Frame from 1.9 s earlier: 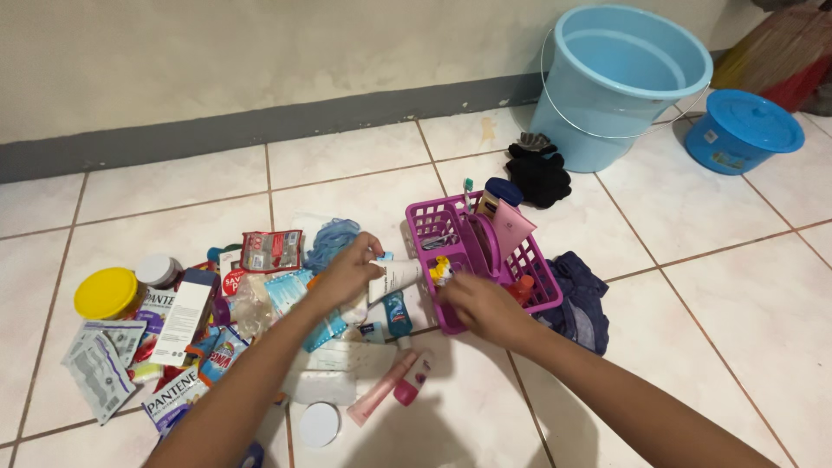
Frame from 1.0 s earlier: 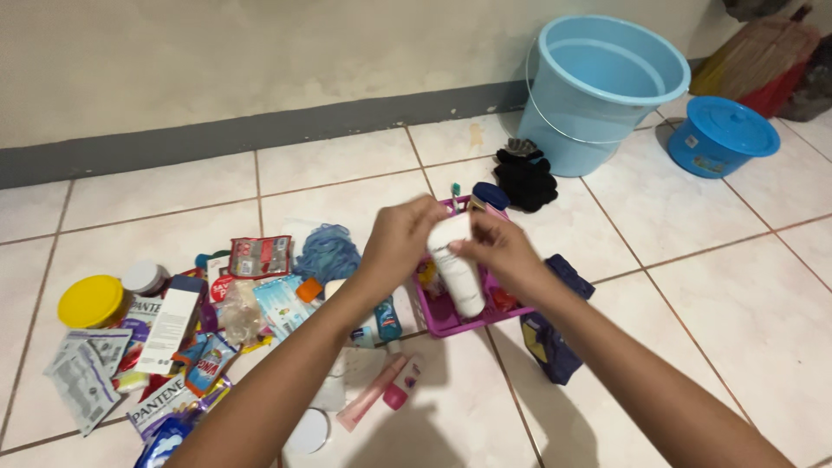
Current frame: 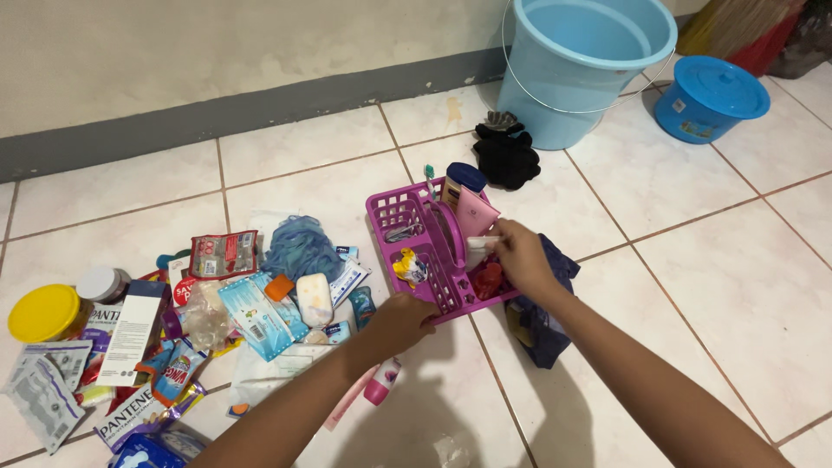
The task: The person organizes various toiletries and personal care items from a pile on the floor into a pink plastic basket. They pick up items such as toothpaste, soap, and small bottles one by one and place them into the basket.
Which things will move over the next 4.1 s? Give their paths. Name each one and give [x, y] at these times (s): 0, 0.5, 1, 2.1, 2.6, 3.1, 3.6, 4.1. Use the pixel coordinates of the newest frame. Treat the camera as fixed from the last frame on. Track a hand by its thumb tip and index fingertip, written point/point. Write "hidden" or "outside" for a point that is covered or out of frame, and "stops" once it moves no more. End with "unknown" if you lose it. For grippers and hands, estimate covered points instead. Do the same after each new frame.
Colgate toothpaste tube: [347, 281] [347, 281] [347, 281] [354, 268] [311, 251] [321, 272] [381, 243] [554, 179]
left hand: [434, 330]/[436, 318] [436, 331]/[435, 320] [438, 327]/[437, 318] [351, 288]/[341, 266] [308, 234]/[297, 210] [268, 210]/[298, 210] [292, 171]/[343, 176] [494, 189]/[493, 172]
right hand: [490, 242]/[491, 239] [491, 242]/[492, 245] [481, 247]/[489, 234] [413, 312]/[403, 295] [379, 304]/[378, 271] [345, 318]/[350, 282] [401, 286]/[412, 244] [573, 186]/[588, 166]

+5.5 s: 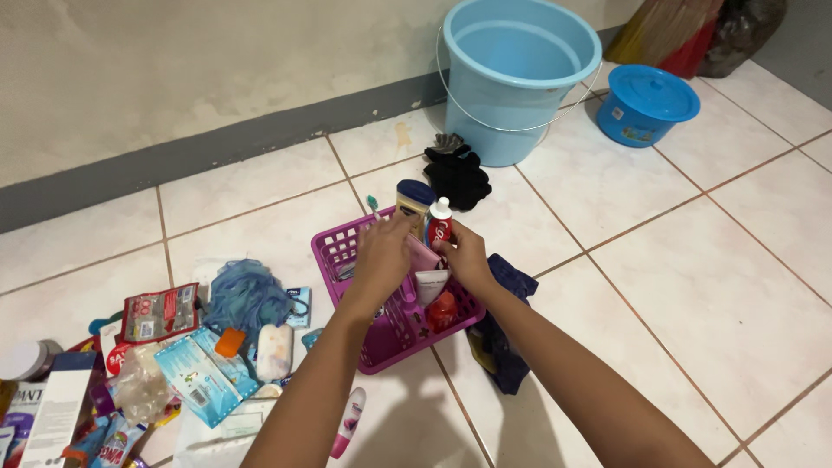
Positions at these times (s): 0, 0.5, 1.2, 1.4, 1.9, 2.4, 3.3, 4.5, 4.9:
Colgate toothpaste tube: [439, 229] [440, 237] [439, 232] [454, 217] [453, 268] [450, 267] [452, 268] stops
left hand: [405, 240]/[416, 217] [407, 221]/[414, 219] [407, 248]/[416, 242] [405, 247]/[415, 238] [401, 245]/[412, 234] [408, 247]/[417, 226] [429, 287]/[427, 279] [273, 337]/[279, 306] [240, 399]/[250, 369]
right hand: [438, 243]/[437, 230] [438, 245]/[446, 246] [442, 237]/[445, 234] [458, 224]/[461, 221] [457, 276]/[465, 276] [450, 283]/[457, 267] [467, 249]/[460, 246] [333, 403]/[305, 397] [360, 430]/[330, 409]

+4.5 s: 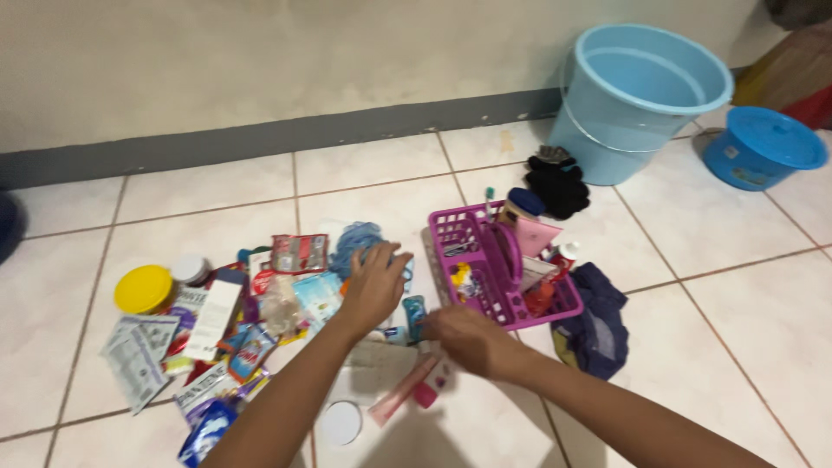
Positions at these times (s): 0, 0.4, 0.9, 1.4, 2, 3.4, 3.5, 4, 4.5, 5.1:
pink and white roll-on deodorant: [433, 383] [423, 384] [410, 344] [465, 274] [573, 255] [560, 294] [559, 293] [553, 300] stops
left hand: [401, 281]/[411, 256] [366, 327]/[379, 303] [375, 309]/[379, 290] [452, 270]/[463, 267] [526, 261]/[534, 263] [538, 287]/[538, 284] [538, 286]/[539, 283] [536, 309]/[531, 295] [524, 341]/[538, 301] [429, 303]/[441, 290]
right hand: [446, 346]/[426, 334] [444, 387]/[421, 362] [420, 356]/[407, 332] [475, 292]/[467, 263] [589, 255]/[591, 241] [566, 300]/[560, 286] [565, 297]/[561, 284] [565, 298]/[557, 287] [564, 303]/[558, 302] [529, 330]/[514, 317]

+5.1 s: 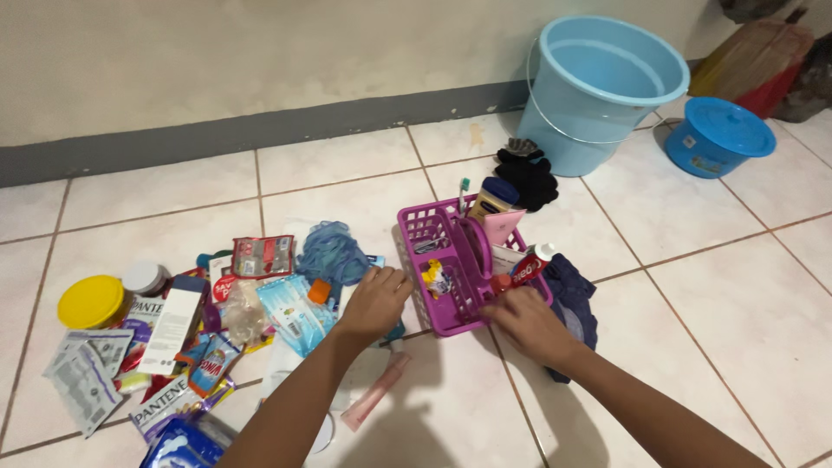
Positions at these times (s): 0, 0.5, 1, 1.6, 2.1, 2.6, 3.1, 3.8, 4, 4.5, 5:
small teal bottle with white cap: [394, 331] [386, 306] [390, 289] [501, 276] [516, 284] hidden hidden hidden hidden [506, 301] [506, 301]
left hand: [399, 303]/[410, 289] [399, 344]/[403, 346] [396, 294]/[396, 275] [499, 273]/[500, 245] [506, 287]/[512, 277] [512, 286]/[513, 279] [512, 286]/[513, 285] [499, 290]/[501, 277] [502, 293]/[502, 290] [476, 310]/[491, 299] [361, 317]/[371, 311]
right hand: [500, 326]/[485, 313] [466, 366]/[452, 355] [520, 296]/[510, 275] [521, 292]/[513, 270] [557, 292]/[541, 272] [556, 299]/[546, 282] [545, 299]/[534, 285] [533, 295]/[530, 288] [525, 295]/[527, 292] [528, 305]/[527, 289] [422, 354]/[408, 345]

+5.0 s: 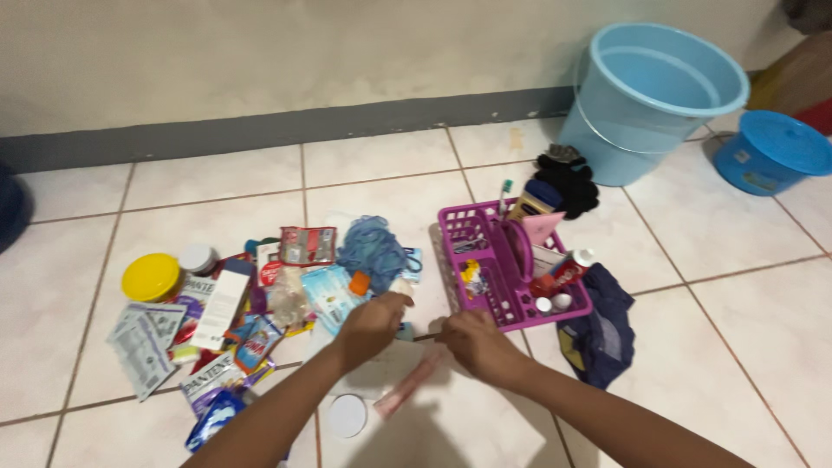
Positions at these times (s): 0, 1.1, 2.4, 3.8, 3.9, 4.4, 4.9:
long slim pink tube: [408, 383] [453, 301] [547, 212] [558, 242] stops
left hand: [399, 309]/[409, 304] [412, 304]/[419, 303] [472, 273]/[479, 262] [533, 273]/[542, 228] [533, 274]/[542, 229] [515, 258]/[527, 217] [399, 289]/[410, 272]
right hand: [456, 351]/[442, 341] [439, 337]/[438, 309] [600, 186]/[592, 188] [570, 232]/[571, 231] [569, 236]/[568, 234] [574, 224]/[572, 213] [475, 253]/[465, 226]

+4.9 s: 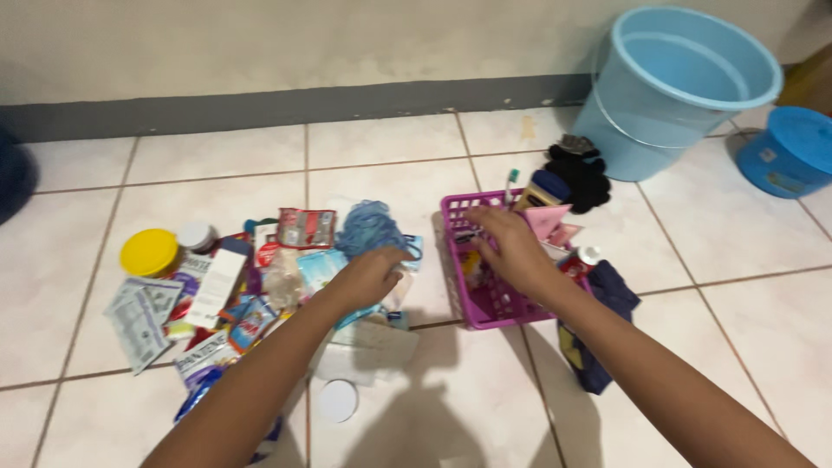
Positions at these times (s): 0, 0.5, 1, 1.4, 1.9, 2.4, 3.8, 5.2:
light blue wet wipes pack: [325, 276] [325, 276] [325, 276] [325, 276] [337, 277] [375, 283] [459, 265] [565, 164]
left hand: [397, 275]/[410, 258] [370, 379]/[383, 366] [350, 407]/[349, 406] [342, 421]/[352, 403] [335, 320]/[344, 308] [339, 251]/[343, 244] [453, 227]/[456, 225] [577, 135]/[591, 130]
right hand: [477, 242]/[468, 213] [413, 294]/[395, 257] [431, 313]/[430, 309] [427, 325]/[431, 321] [427, 327]/[408, 313] [397, 322]/[401, 276] [456, 279]/[451, 274] [610, 214]/[577, 191]

